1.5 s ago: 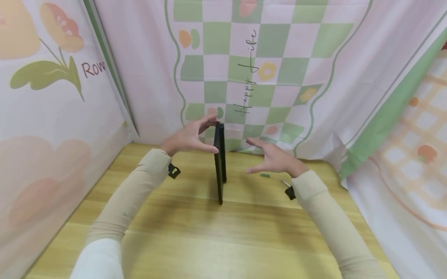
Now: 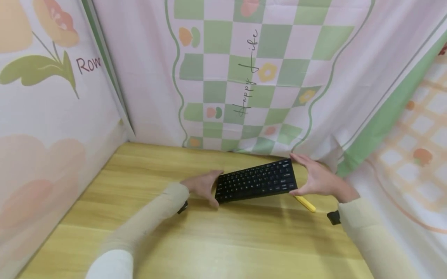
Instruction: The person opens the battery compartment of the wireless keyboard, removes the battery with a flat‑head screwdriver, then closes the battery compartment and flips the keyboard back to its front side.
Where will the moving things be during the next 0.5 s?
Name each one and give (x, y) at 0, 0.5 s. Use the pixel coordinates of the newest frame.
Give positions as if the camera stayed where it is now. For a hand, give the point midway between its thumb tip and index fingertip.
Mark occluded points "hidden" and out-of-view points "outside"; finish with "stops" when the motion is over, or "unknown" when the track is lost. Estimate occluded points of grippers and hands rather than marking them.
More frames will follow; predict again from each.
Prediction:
black wireless keyboard: (256, 181) (240, 186)
left hand: (231, 188) (217, 184)
right hand: (299, 172) (286, 185)

